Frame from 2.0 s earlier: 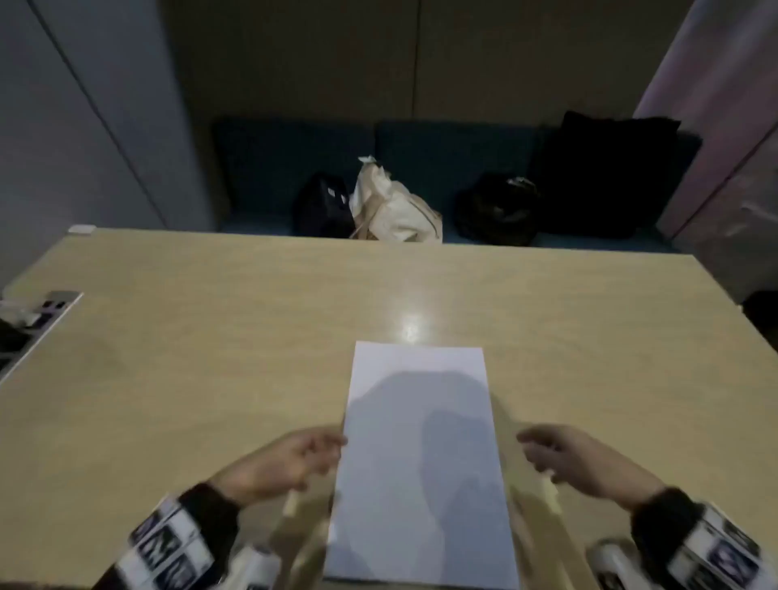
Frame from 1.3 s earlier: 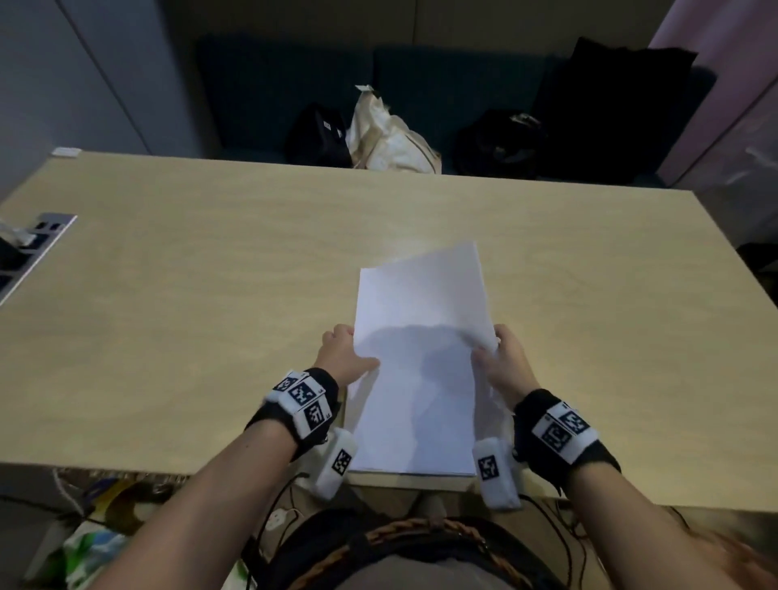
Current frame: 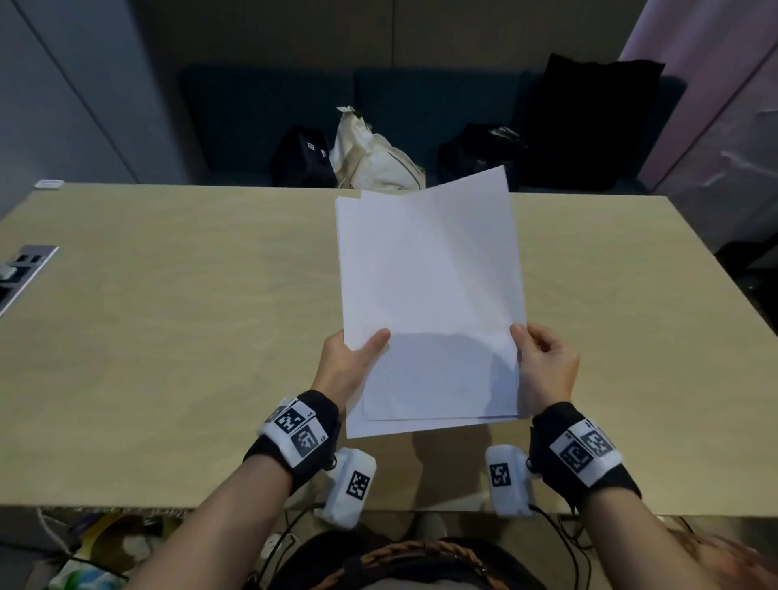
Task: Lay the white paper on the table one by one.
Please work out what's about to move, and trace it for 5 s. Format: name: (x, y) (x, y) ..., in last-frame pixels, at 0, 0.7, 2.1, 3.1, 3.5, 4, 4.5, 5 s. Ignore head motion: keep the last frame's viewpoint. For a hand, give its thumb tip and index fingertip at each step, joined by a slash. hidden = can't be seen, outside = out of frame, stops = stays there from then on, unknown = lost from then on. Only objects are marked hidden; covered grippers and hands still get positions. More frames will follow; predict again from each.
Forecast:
stack of white paper: (423, 314) (444, 295) (539, 335) (545, 337) (556, 328) (523, 306) (484, 300) (530, 256)
white paper sheet: (440, 304) (608, 346) (745, 389) (749, 393) (747, 386) stops
white paper sheet: hidden hidden hidden hidden hidden (538, 299) (564, 282) (638, 223)
left hand: (387, 330)/(384, 325) (413, 313)/(408, 310) (507, 341)/(496, 336) (510, 342)/(499, 335) (520, 335)/(507, 328) (488, 315)/(484, 310) (471, 309)/(472, 303) (500, 268)/(487, 267)
right hand: (515, 324)/(519, 319) (693, 374)/(691, 362) (698, 425)/(702, 388) (704, 430)/(708, 393) (671, 369)/(669, 364) (609, 331)/(616, 328) (650, 307)/(651, 313) (723, 240)/(711, 233)

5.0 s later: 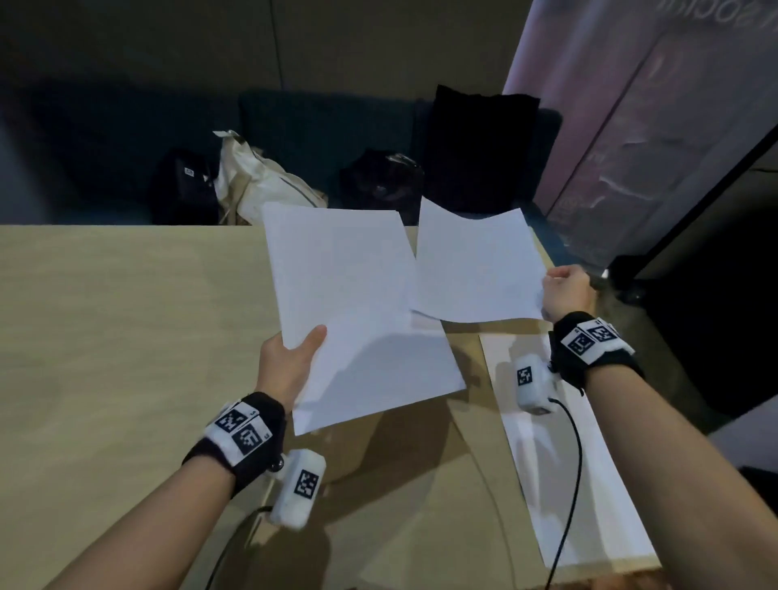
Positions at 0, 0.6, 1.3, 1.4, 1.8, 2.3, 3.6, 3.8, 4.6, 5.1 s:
stack of white paper: (355, 310) (349, 309) (362, 325) (363, 325) (368, 327) (372, 328) (327, 348) (290, 370) (228, 375) (257, 393)
white paper sheet: (478, 265) (489, 266) (503, 268) (505, 268) (509, 269) (511, 270) (506, 276) stops
white paper sheet: hidden hidden hidden hidden hidden hidden (336, 335) (309, 360) (413, 456) (418, 461)
left hand: (321, 326)/(316, 321) (321, 325)/(312, 318) (333, 340)/(326, 333) (334, 341)/(327, 334) (338, 343)/(333, 336) (342, 343)/(336, 336) (273, 361)/(276, 349) (229, 382)/(236, 369) (178, 397)/(186, 385) (209, 411)/(215, 400)
right hand: (554, 280)/(545, 273) (497, 303)/(489, 290) (503, 317)/(492, 314) (502, 317)/(492, 313) (508, 317)/(498, 313) (507, 317)/(499, 315) (416, 355)/(420, 364) (408, 378)/(404, 402) (483, 463)/(501, 457) (382, 490)/(402, 444)

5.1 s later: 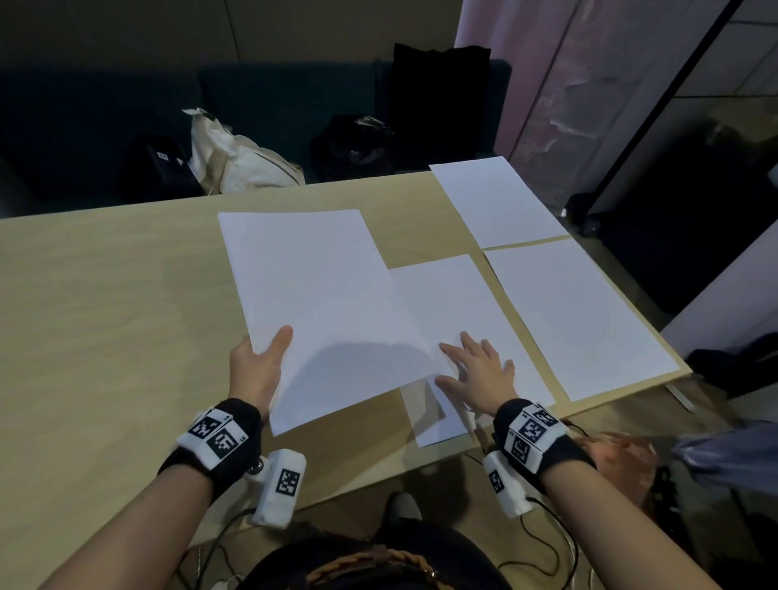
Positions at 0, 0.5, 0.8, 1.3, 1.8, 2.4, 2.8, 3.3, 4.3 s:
stack of white paper: (321, 310) (335, 312) (338, 313) (339, 315) (346, 314) (358, 314) (359, 315) (370, 301) (329, 281)
left hand: (287, 328)/(284, 324) (300, 329)/(295, 324) (303, 330)/(298, 324) (304, 332)/(301, 326) (312, 330)/(309, 325) (321, 328)/(319, 324) (324, 329)/(321, 324) (335, 317)/(332, 309) (295, 299)/(295, 297)
right hand: (435, 374)/(441, 341) (446, 375)/(453, 343) (446, 376)/(454, 343) (448, 376)/(454, 343) (495, 342)/(507, 325) (556, 355)/(553, 363) (554, 361)/(552, 363) (473, 316)/(476, 318) (430, 273)/(429, 273)

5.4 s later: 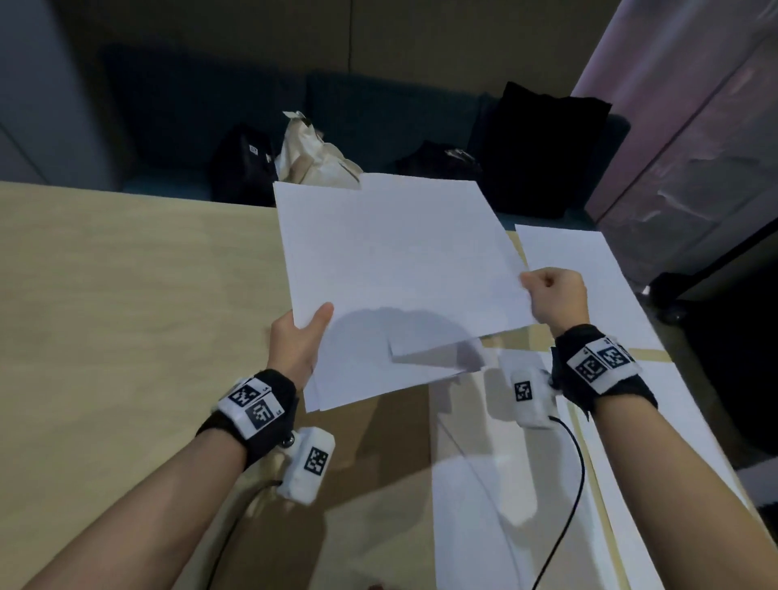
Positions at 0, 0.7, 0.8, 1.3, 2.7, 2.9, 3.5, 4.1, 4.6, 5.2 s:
stack of white paper: (355, 294) (329, 296) (334, 298) (340, 308) (351, 316) (351, 318) (341, 313) (263, 335) (138, 335) (94, 309)
white paper sheet: (442, 259) (470, 275) (471, 279) (472, 276) (477, 278) stops
white paper sheet: hidden hidden hidden hidden hidden hidden (352, 308) (340, 311) (342, 383) (322, 430)
left hand: (328, 304)/(326, 299) (293, 316)/(287, 310) (297, 316)/(292, 311) (306, 325)/(301, 319) (315, 331)/(313, 327) (314, 331)/(311, 326) (299, 329)/(297, 322) (216, 350)/(221, 340) (93, 369)/(106, 369) (53, 355)/(69, 365)
right hand: (522, 275)/(527, 294) (530, 296)/(535, 310) (527, 303)/(544, 300) (479, 330)/(464, 326) (482, 330)/(471, 328) (479, 322)/(472, 314) (421, 326)/(432, 314) (418, 340)/(418, 349) (390, 429)/(392, 455) (382, 467)/(396, 496)

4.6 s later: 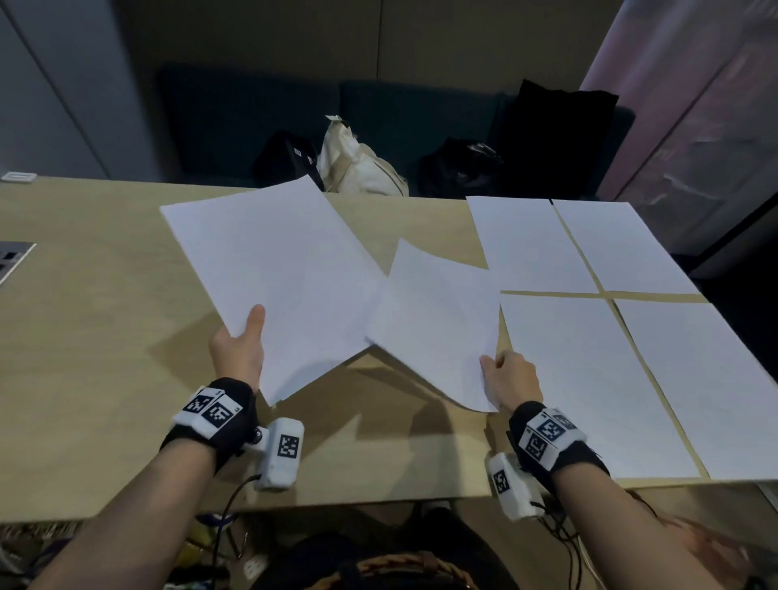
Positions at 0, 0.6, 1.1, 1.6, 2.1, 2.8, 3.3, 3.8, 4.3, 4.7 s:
stack of white paper: (284, 280) (249, 260) (290, 280) (297, 288) (304, 294) (308, 293) (327, 296) (364, 274) (335, 253) (282, 253)
white paper sheet: (440, 322) (428, 362) (427, 374) (438, 385) (442, 385) stops
white paper sheet: hidden hidden hidden hidden hidden hidden hidden (375, 267) (416, 211) (419, 234)
left hand: (259, 305)/(257, 311) (229, 294)/(224, 311) (262, 304)/(261, 314) (267, 312)/(266, 322) (273, 318)/(274, 321) (277, 318)/(276, 323) (291, 314)/(291, 310) (326, 288)/(324, 287) (303, 267)/(300, 269) (256, 270)/(252, 277)
right hand: (487, 357)/(493, 376) (483, 389)/(505, 405) (464, 370)/(477, 351) (425, 413)/(429, 369) (429, 414)/(435, 369) (432, 412)/(438, 368) (458, 342)/(455, 335) (457, 305)/(467, 305) (490, 233)/(488, 239) (474, 249)/(472, 258)

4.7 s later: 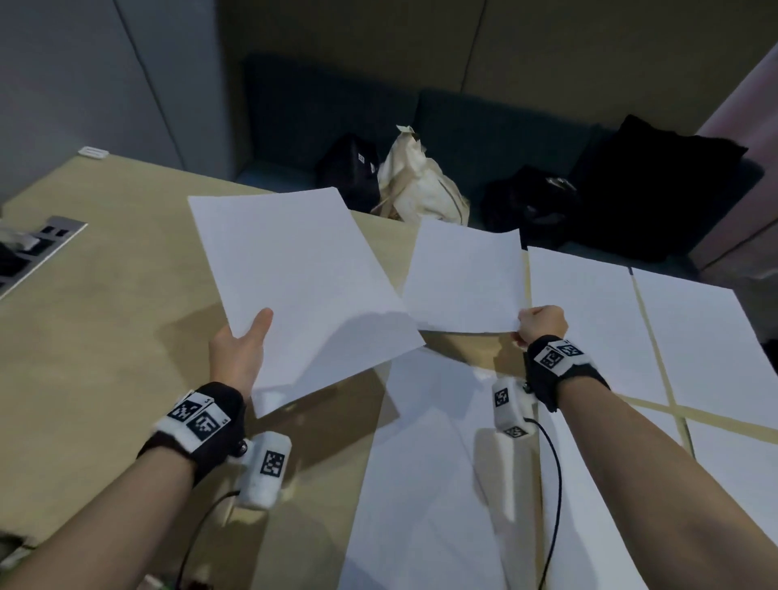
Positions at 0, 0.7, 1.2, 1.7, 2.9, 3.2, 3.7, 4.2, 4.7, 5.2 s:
stack of white paper: (301, 292) (313, 296) (313, 299) (315, 302) (330, 311) (353, 322) (391, 352) (376, 349) (372, 345) (360, 346)
white paper sheet: (602, 505) (602, 505) (602, 505) (602, 505) (602, 505) (623, 515) (628, 534) (632, 530) stops
white paper sheet: (464, 277) (464, 288) (468, 287) (469, 289) (479, 288) stops
left hand: (267, 309)/(265, 311) (278, 312)/(276, 311) (279, 315)/(277, 314) (281, 318)/(280, 318) (294, 327)/(293, 320) (315, 337)/(313, 329) (351, 370)/(346, 357) (337, 369)/(334, 359) (332, 364)/(329, 357) (320, 365)/(319, 358)
right hand: (522, 317)/(517, 326) (481, 347)/(474, 326) (478, 345)/(463, 341) (477, 346)/(465, 341) (502, 392)/(500, 375) (570, 450)/(563, 425) (571, 480)/(565, 460) (572, 469)/(566, 449) (553, 452)/(554, 420) (474, 481)/(482, 432)

